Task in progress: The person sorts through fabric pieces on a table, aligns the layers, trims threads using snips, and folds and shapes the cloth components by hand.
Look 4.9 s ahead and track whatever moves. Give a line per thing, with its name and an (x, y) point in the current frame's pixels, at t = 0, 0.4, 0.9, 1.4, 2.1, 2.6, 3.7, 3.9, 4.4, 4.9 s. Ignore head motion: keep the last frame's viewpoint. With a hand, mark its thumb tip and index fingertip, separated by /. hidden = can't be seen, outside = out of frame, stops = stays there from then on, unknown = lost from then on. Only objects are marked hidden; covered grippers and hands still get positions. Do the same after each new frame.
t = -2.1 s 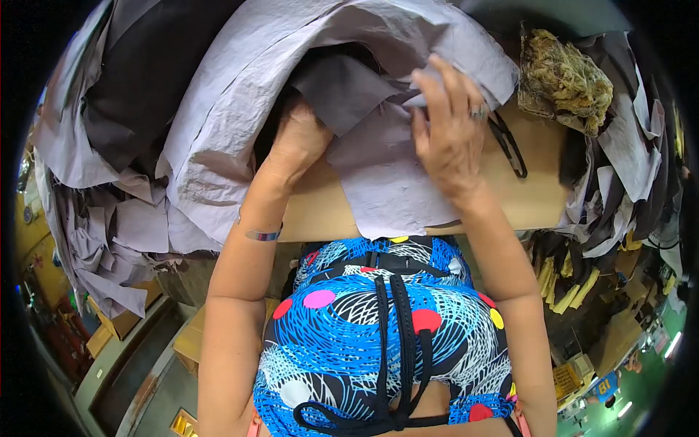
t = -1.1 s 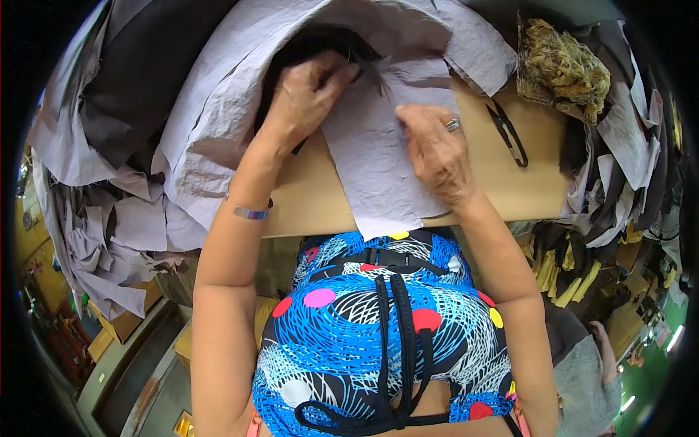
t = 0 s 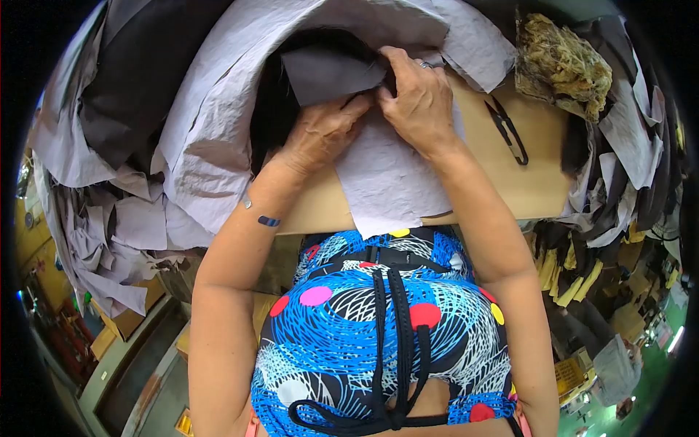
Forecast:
lavender and dark gray layered fabric piece: (344, 82) (354, 93) (354, 86) (349, 91) (351, 85) (369, 91) (357, 85) (352, 87) stops
left hand: (357, 115)/(370, 100) (348, 89)/(354, 69) (349, 112)/(380, 96) (349, 106)/(382, 94) (368, 93)/(383, 68) (360, 75)/(366, 60) (365, 111)/(392, 102) (374, 113)/(388, 98) (369, 119)/(395, 108) (356, 108)/(387, 79)
right hand: (384, 83)/(386, 58) (404, 77)/(407, 58) (432, 69)/(449, 38) (435, 71)/(439, 37) (433, 71)/(434, 39) (433, 72)/(434, 40) (435, 78)/(436, 43) (435, 79)/(431, 45) (438, 77)/(431, 51) (407, 93)/(406, 53)

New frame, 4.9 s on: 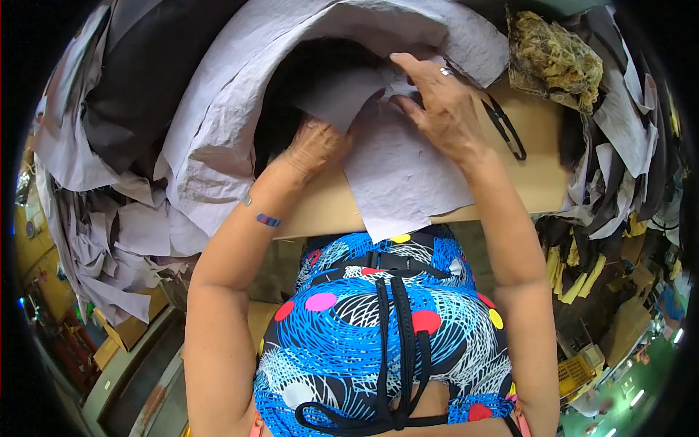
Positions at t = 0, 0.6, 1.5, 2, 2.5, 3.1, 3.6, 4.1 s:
lavender and dark gray layered fabric piece: (347, 96) (351, 96) (358, 106) (362, 109) (359, 108) (357, 104) stops
left hand: (353, 113)/(382, 82) (364, 108)/(388, 95) (367, 58)/(376, 45) (368, 60)/(379, 43) (378, 43)/(372, 19) (371, 35)/(369, 32) (366, 37)/(364, 34) (347, 56)/(358, 24)
right hand: (402, 96)/(399, 56) (414, 141)/(403, 109) (401, 119)/(390, 89) (400, 113)/(391, 87) (396, 108)/(389, 84) (395, 107)/(386, 78) (394, 106)/(380, 72) (394, 102)/(381, 71)

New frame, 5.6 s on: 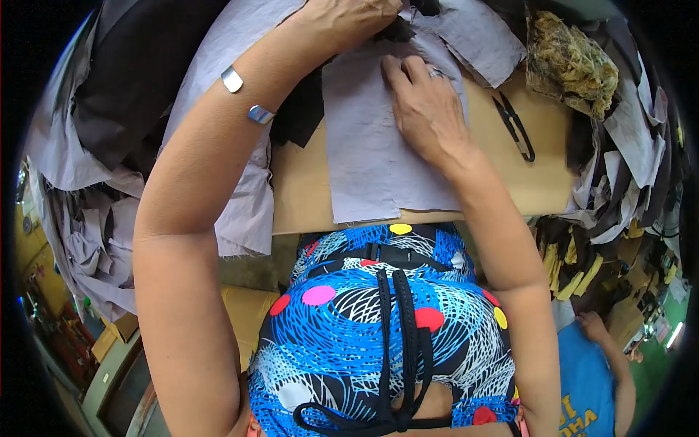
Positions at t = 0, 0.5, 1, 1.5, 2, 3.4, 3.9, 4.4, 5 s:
lavender and dark gray layered fabric piece: (349, 87) (351, 87) (359, 120) (361, 116) (354, 90) (322, 76) (326, 80) (331, 78) (337, 74)
left hand: (376, 11)/(377, 7) (378, 25)/(373, 14) (388, 62)/(414, 49) (362, 75)/(385, 59) (342, 145)/(356, 126) (387, 126)/(380, 87) (379, 127)/(376, 87) (390, 120)/(381, 81) (384, 110)/(373, 77)
right hand: (403, 91)/(391, 60) (407, 93)/(399, 65) (416, 160)/(402, 138) (408, 197)/(400, 166) (456, 38)/(424, 16) (439, 105)/(421, 82) (421, 106)/(410, 91) (423, 107)/(410, 85) (402, 110)/(400, 90)

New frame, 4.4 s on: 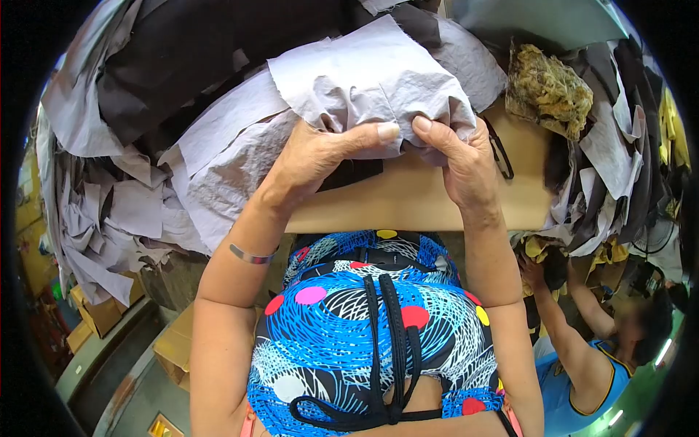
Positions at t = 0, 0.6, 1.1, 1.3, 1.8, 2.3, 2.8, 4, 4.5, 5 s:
lavender and dark gray layered fabric piece: (349, 93) (354, 90) (348, 92) (345, 92) (346, 94) (341, 93) (349, 109) (345, 110) (344, 108) (338, 104)
left hand: (393, 130)/(387, 100) (388, 122)/(381, 96) (370, 121)/(370, 97) (365, 117)/(365, 94) (373, 118)/(370, 96) (369, 113)/(368, 99) (390, 154)/(383, 103) (375, 147)/(369, 113) (371, 139)/(364, 108) (358, 112)/(364, 99)
right hand: (419, 122)/(410, 105) (403, 124)/(402, 109) (395, 125)/(393, 113) (396, 123)/(391, 111) (392, 121)/(391, 108) (402, 117)/(397, 96) (423, 149)/(410, 99) (387, 124)/(386, 96) (384, 149)/(383, 114) (380, 161)/(380, 124)

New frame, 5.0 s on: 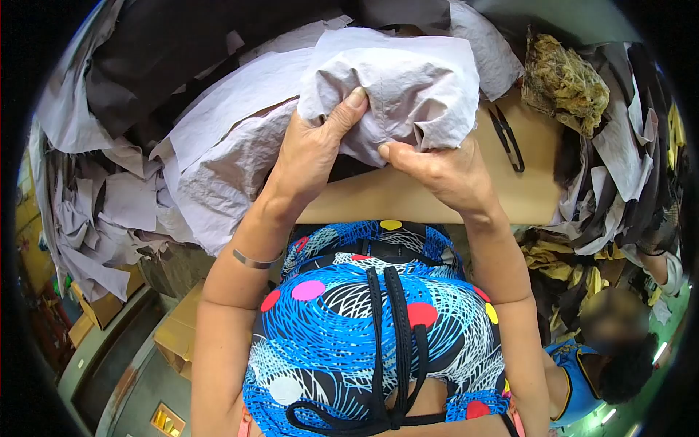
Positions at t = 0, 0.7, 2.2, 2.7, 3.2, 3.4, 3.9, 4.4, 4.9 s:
lavender and dark gray layered fabric piece: (341, 85) (359, 92) (360, 105) (372, 98) (393, 97) (393, 97) (379, 96) (386, 94) (383, 102)
left hand: (363, 94)/(370, 81) (380, 127)/(368, 91) (382, 149)/(386, 115) (383, 129)/(406, 109) (389, 137)/(421, 127) (382, 141)/(411, 134) (368, 139)/(366, 137) (405, 137)/(401, 116) (402, 148)/(402, 129)
right hand: (386, 148)/(387, 108) (394, 126)/(398, 112) (457, 115)/(437, 96) (442, 158)/(443, 138) (439, 151)/(445, 123) (449, 110)/(446, 97) (446, 90)/(436, 88) (448, 91)/(444, 101) (438, 121)/(422, 98)

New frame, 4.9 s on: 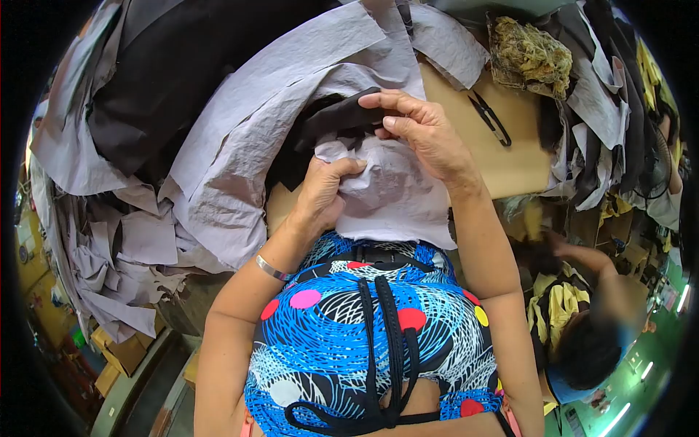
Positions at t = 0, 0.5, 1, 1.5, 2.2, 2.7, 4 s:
lavender and dark gray layered fabric piece: (333, 118) (332, 127) (319, 128) (317, 125) (315, 123) (309, 122) (333, 125)
left hand: (362, 155)/(361, 138) (369, 149)/(365, 131) (343, 138)/(343, 119) (343, 144)/(332, 118) (343, 143)/(336, 121) (343, 134)/(342, 118) (350, 139)/(344, 113)
right hand: (384, 121)/(364, 105) (390, 138)/(386, 128) (369, 143)/(382, 137) (369, 141)/(379, 135) (363, 143)/(369, 134) (355, 135)/(365, 135) (382, 149)/(390, 155)

